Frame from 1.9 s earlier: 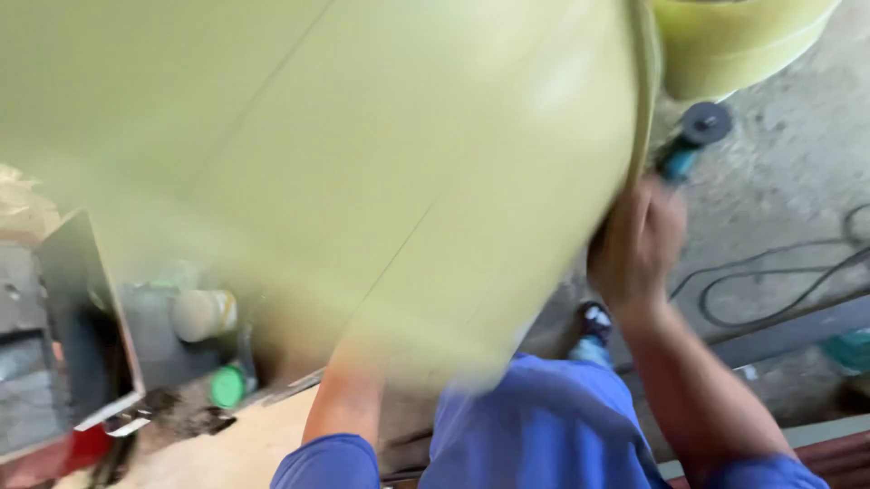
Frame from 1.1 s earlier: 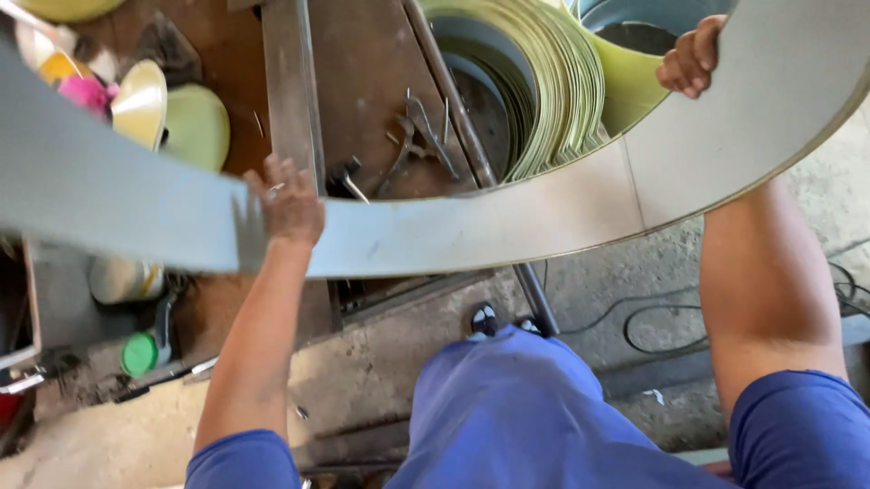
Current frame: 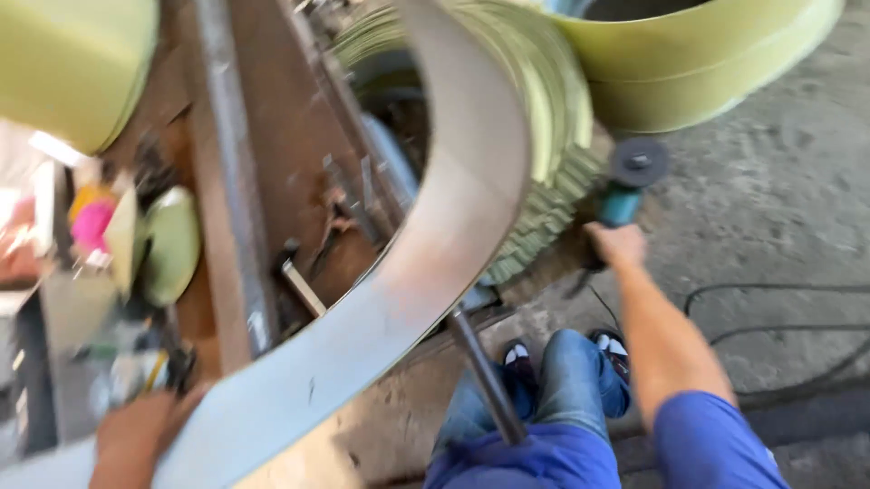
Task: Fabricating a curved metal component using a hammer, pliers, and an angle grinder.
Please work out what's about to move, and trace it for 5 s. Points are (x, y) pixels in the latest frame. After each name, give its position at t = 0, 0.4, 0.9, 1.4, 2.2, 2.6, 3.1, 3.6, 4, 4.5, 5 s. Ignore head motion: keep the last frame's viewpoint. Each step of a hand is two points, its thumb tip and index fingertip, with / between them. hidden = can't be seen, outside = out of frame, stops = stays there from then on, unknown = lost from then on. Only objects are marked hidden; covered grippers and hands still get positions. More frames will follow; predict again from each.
large curved sheet metal ring: (394, 299) (371, 319) (312, 401) (312, 401) (319, 160) (387, 278) (407, 285) (404, 292) (401, 291) (399, 297) (398, 299)
teal angle grinder: (623, 201) (655, 355) (424, 405) (341, 393) (387, 285) (406, 238) (400, 258) (397, 254) stops
left hand: (217, 365)/(187, 384) (210, 372)/(185, 383) outside outside/(326, 470) (346, 145)/(334, 123) (377, 228)/(375, 218) (384, 230)/(386, 227) (385, 229)/(385, 228) (383, 233)/(384, 229) (387, 234)/(385, 230) (392, 236)/(390, 228)
right hand: (587, 231)/(622, 233) (624, 408)/(629, 377) (426, 445)/(428, 427) (353, 392)/(368, 390) (380, 184)/(418, 130) (414, 282)/(448, 245) (408, 303)/(435, 272) (407, 297)/(433, 267) (408, 296)/(430, 263) stops

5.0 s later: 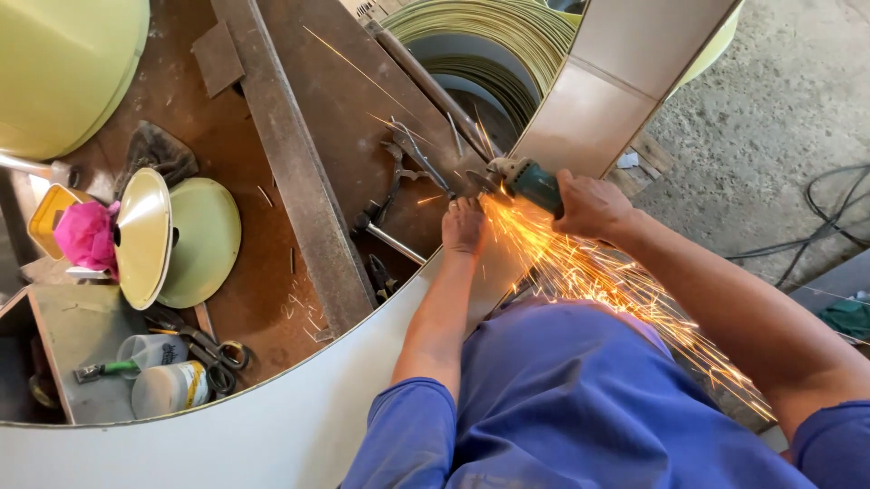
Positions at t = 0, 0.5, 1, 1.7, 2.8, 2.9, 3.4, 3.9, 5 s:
large curved sheet metal ring: (484, 272) (485, 271) (484, 276) (481, 275) (484, 264) (492, 262) (479, 250) (529, 201) (502, 195)
teal angle grinder: (537, 187) (539, 186) (536, 188) (537, 187) (536, 186) (546, 187) (546, 173) (657, 276) (616, 156)
left hand: (475, 211)/(471, 206) (476, 211)/(472, 205) (472, 209)/(469, 197) (474, 208)/(469, 202) (476, 215)/(468, 204) (475, 202)/(470, 201) (598, 256)/(560, 253) (507, 244)/(492, 256) (503, 268)/(481, 241)
right hand: (553, 224)/(567, 188) (555, 224)/(564, 182) (553, 219)/(561, 182) (555, 221)/(560, 184) (551, 222)/(566, 189) (554, 220)/(571, 188) (545, 180)/(540, 197) (681, 301)/(645, 292) (600, 161)/(635, 160)

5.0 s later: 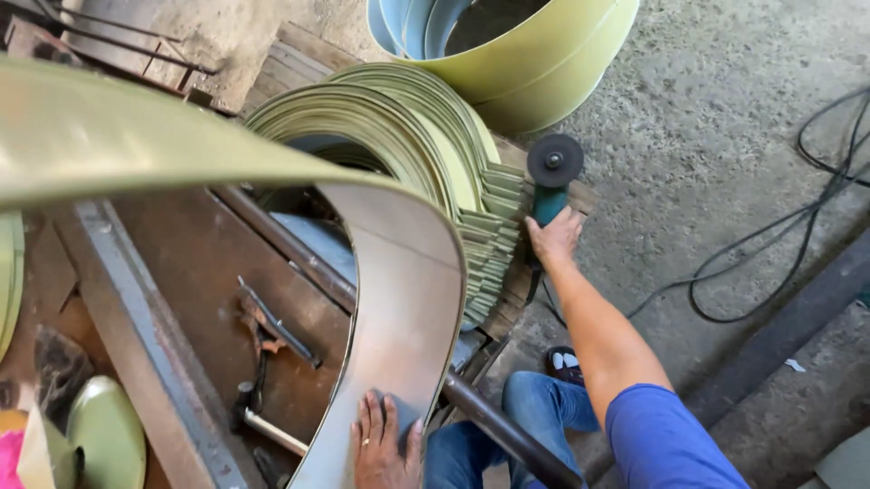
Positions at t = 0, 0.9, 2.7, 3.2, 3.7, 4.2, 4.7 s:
large curved sheet metal ring: (394, 340) outside outside outside outside outside outside
teal angle grinder: (549, 204) (496, 280) stops
left hand: (419, 426)/(387, 399) (405, 444)/(368, 403) (399, 462)/(372, 425) outside outside (269, 488)/(239, 456) outside/(268, 468)
right hand: (529, 220)/(570, 206) (339, 335)/(334, 327) outside/(198, 459) unknown

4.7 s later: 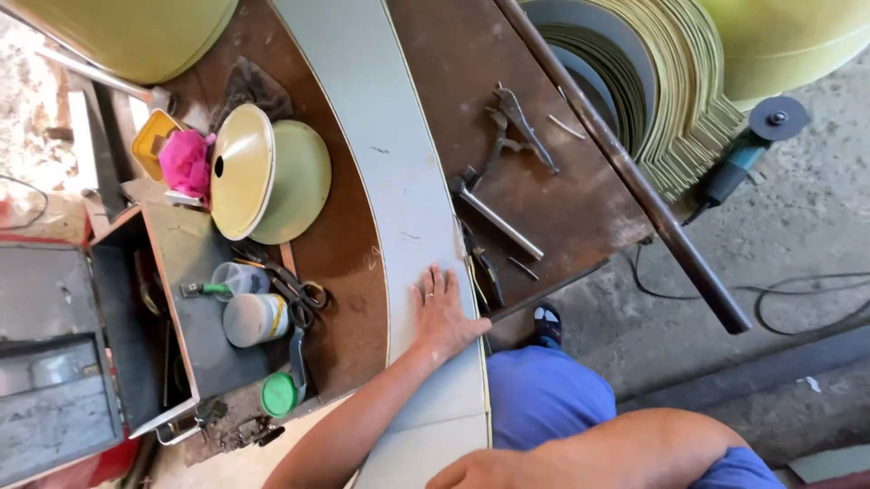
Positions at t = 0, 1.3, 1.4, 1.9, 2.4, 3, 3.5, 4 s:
large curved sheet metal ring: (408, 217) (404, 238) (403, 238) (403, 234) (399, 231) (399, 235) (397, 228) (405, 231)
steel-handled hammer: (495, 220) (488, 257) (498, 246) (487, 247) (485, 232) (491, 240) (484, 261) (495, 231)
left hand: (488, 327)/(444, 269) (482, 302)/(447, 241) (481, 302)/(447, 241) (482, 300)/(444, 241) (476, 305)/(442, 242) stops
right hand: outside (498, 251)/(493, 275) (500, 246)/(496, 271) (492, 255)/(495, 272) (477, 252)/(491, 262) (492, 255)/(504, 266) (495, 250)/(491, 266) (480, 244)/(493, 259)

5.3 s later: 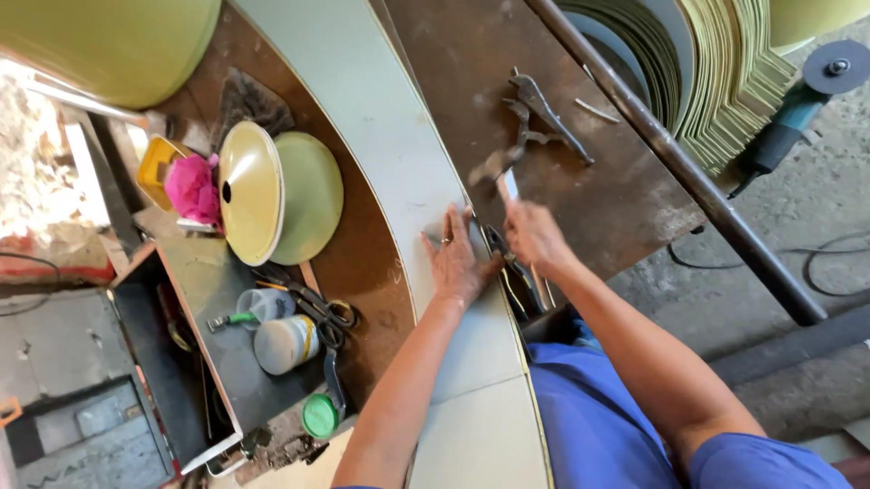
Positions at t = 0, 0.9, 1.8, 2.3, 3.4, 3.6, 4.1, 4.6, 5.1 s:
steel-handled hammer: (514, 211) (520, 204) (520, 254) (515, 244) (512, 229) (508, 237) (522, 220) (502, 183) (487, 208)
left hand: (501, 258)/(453, 204) (504, 265)/(430, 214) (443, 261)/(429, 260) (434, 242)/(417, 260) (431, 240)/(414, 265) (432, 244)/(412, 271) (434, 248)/(415, 274) (438, 264)/(423, 282) (442, 245)/(390, 229)
right hand: (509, 205)/(509, 230) (506, 218)/(518, 229) (492, 266)/(516, 269) (514, 232)/(515, 255) (499, 240)/(513, 258) (504, 234)/(517, 249) (510, 213)/(511, 238) (492, 196)/(503, 219) (485, 214)/(501, 231)

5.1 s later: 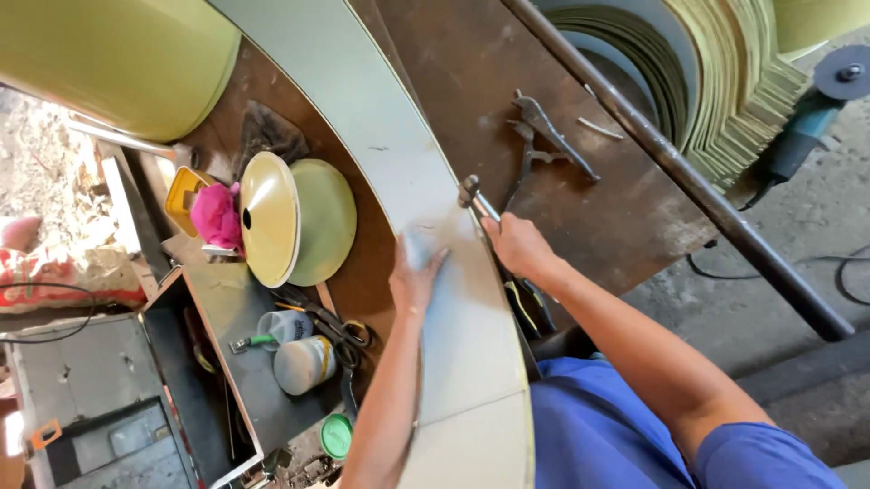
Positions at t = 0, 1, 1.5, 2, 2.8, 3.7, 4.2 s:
steel-handled hammer: (489, 215) (496, 189) (486, 193) (478, 193) (492, 190) (486, 192) (493, 157)
left hand: (445, 252)/(395, 237) (448, 272)/(404, 251) (446, 285)/(403, 264) (449, 305)/(408, 281) (444, 269)/(399, 249) (439, 259)/(402, 234) (449, 285)/(401, 257)
right hand: (487, 221)/(505, 237) (488, 201)/(499, 219) (480, 201)/(498, 217) (478, 194)/(492, 211) (481, 192)/(498, 211) (478, 192)/(497, 211) (476, 181)/(493, 201)

